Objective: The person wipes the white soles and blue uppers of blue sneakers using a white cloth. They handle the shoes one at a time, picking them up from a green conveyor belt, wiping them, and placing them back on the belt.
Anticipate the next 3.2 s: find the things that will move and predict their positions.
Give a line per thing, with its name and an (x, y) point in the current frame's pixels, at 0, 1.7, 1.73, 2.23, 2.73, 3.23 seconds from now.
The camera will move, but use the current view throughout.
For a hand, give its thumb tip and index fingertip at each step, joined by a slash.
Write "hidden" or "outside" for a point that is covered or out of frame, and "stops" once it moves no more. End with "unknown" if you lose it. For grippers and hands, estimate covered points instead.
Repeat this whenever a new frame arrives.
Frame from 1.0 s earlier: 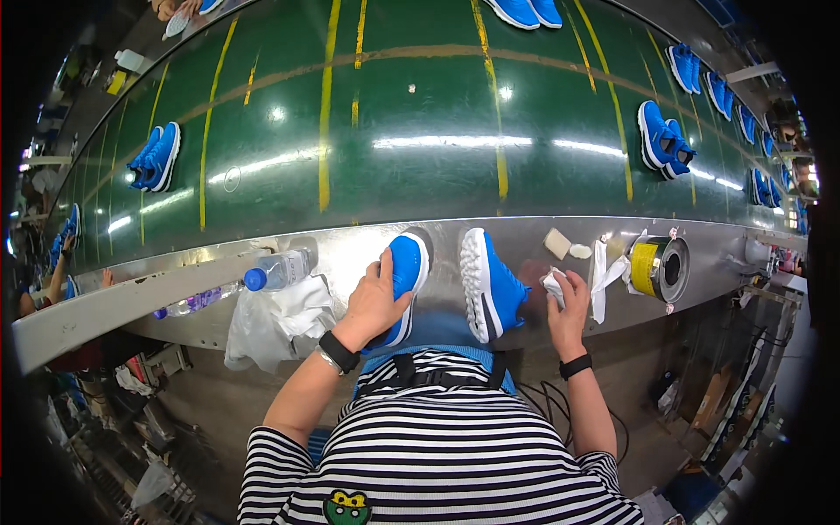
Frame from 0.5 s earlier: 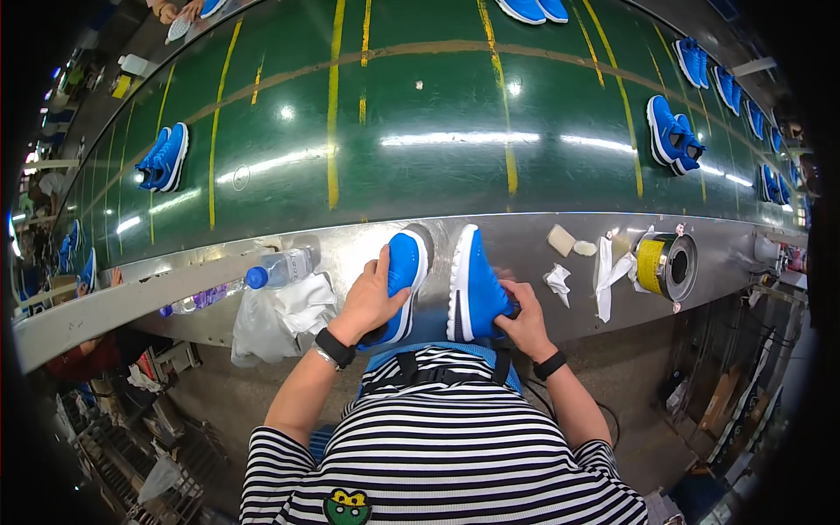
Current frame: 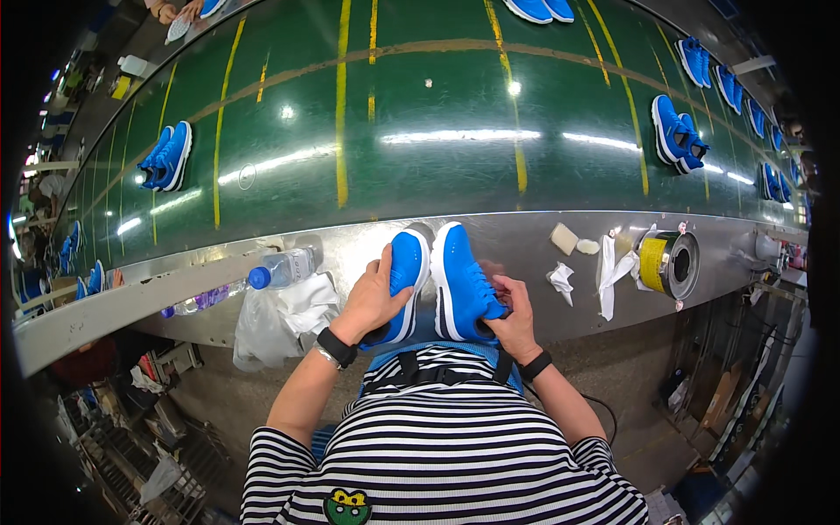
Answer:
blue sneaker with white sole: (404, 282) (402, 303) stops
left hand: (409, 291)/(384, 244) (407, 313)/(377, 257) stops
right hand: (481, 310)/(493, 279) (427, 267)/(427, 264) (427, 267)/(427, 264) (423, 269)/(427, 263) stops

